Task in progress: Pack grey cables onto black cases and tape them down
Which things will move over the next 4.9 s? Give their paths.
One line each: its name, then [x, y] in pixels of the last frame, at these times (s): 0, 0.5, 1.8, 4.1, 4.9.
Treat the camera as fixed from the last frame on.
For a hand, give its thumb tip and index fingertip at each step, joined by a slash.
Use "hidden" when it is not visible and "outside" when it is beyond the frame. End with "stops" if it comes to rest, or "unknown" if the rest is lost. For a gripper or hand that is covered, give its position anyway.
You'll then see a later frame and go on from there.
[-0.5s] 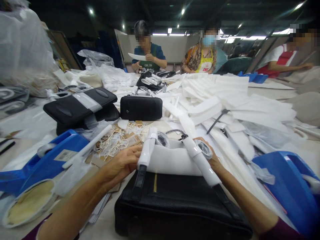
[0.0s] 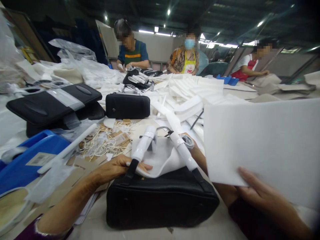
black case with wrapped handles: [161, 192] [158, 195] [160, 201] hidden [154, 194]
white foam sheet: [159, 157] [160, 156] hidden hidden [147, 162]
coiled grey cable: [187, 142] hidden hidden hidden [196, 145]
right hand: [239, 182]/[236, 175] [197, 167]/[191, 159] [208, 185]/[199, 181] [229, 193]/[224, 187] [207, 218]/[208, 170]

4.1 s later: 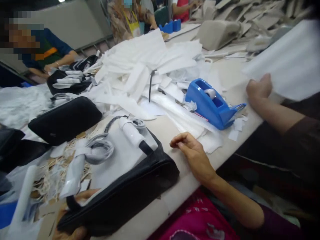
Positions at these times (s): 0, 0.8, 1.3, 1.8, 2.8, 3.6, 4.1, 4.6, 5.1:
black case with wrapped handles: hidden [124, 189] [130, 195] [132, 186] [142, 193] [138, 200] [132, 206] stops
white foam sheet: hidden [115, 162] [116, 163] [114, 156] [107, 167] [109, 171] stops
coiled grey cable: hidden [140, 121] hidden hidden [133, 131] [130, 140] [129, 145] [136, 147] [138, 146]
coiled grey cable: hidden [100, 147] [91, 156] [93, 150] [101, 154] stops
right hand: [182, 145]/[176, 142] [156, 185]/[152, 139] [148, 173]/[152, 155] [143, 160]/[154, 161] [151, 161]/[160, 155] unknown

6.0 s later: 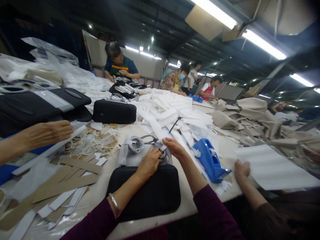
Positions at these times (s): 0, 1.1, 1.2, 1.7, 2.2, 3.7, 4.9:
coiled grey cable: [135, 144] [135, 144] [135, 144] [131, 146] [129, 146] [135, 148] [137, 145]
left hand: [161, 159]/[163, 159] [158, 160]/[163, 159] [157, 157]/[161, 156] [120, 143]/[123, 140] [131, 142]/[128, 144] [131, 146]/[122, 140] [149, 169]/[145, 171]
right hand: [163, 140]/[163, 144] [166, 134]/[165, 134] [161, 137]/[158, 136] [135, 146]/[133, 147] [125, 135]/[128, 130] [145, 171]/[143, 167] [154, 169]/[156, 172]

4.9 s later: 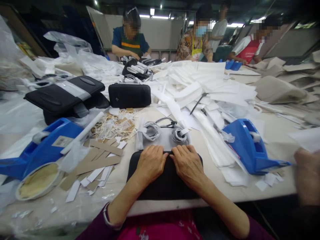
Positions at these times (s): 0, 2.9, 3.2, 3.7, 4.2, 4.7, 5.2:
rolled white foam tube: hidden [196, 83] [209, 150] [219, 164] [212, 161] hidden hidden
flat white foam strip: hidden [177, 97] [165, 120] stops
left hand: [166, 154]/[162, 156] [166, 165]/[171, 157] [167, 165]/[173, 154] [168, 166]/[175, 158] [168, 166]/[171, 159] stops
right hand: [172, 155]/[174, 157] [214, 97]/[213, 101] [226, 161]/[222, 160] [229, 167]/[223, 165] [214, 165]/[208, 160] [196, 161]/[193, 158] [197, 158]/[188, 155]

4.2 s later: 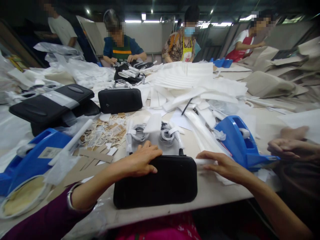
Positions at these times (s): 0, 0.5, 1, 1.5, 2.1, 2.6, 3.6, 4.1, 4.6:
flat white foam strip: [154, 123] [154, 123] [154, 123] [154, 123] [150, 118] [168, 106] hidden hidden hidden
left hand: [156, 171]/[159, 163] [156, 173]/[160, 164] [156, 171]/[159, 163] [161, 161]/[157, 161] [158, 161]/[156, 161] [158, 161]/[156, 161] [155, 130]/[161, 130] [156, 132]/[161, 124] unknown
right hand: [203, 166]/[198, 161] [185, 164]/[182, 160] [184, 160]/[177, 158] [170, 147]/[162, 149] [160, 127]/[145, 121] [174, 94]/[171, 94] [155, 162]/[148, 160] [165, 122]/[163, 124] [152, 117]/[150, 116]

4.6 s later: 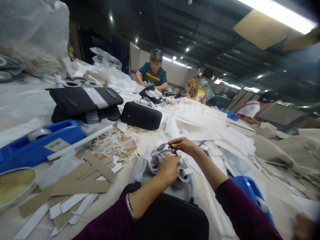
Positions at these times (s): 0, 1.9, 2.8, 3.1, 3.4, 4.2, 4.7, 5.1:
hang tag with white string: hidden [152, 112] [207, 144] [196, 150] [190, 149] [177, 145] [178, 139] [194, 146]
right hand: [172, 147]/[169, 144] [153, 108]/[155, 109] [214, 147]/[217, 146] [203, 149]/[206, 147] [194, 149]/[198, 144] [183, 157]/[173, 140] [181, 149]/[176, 143] [191, 138]/[192, 143]

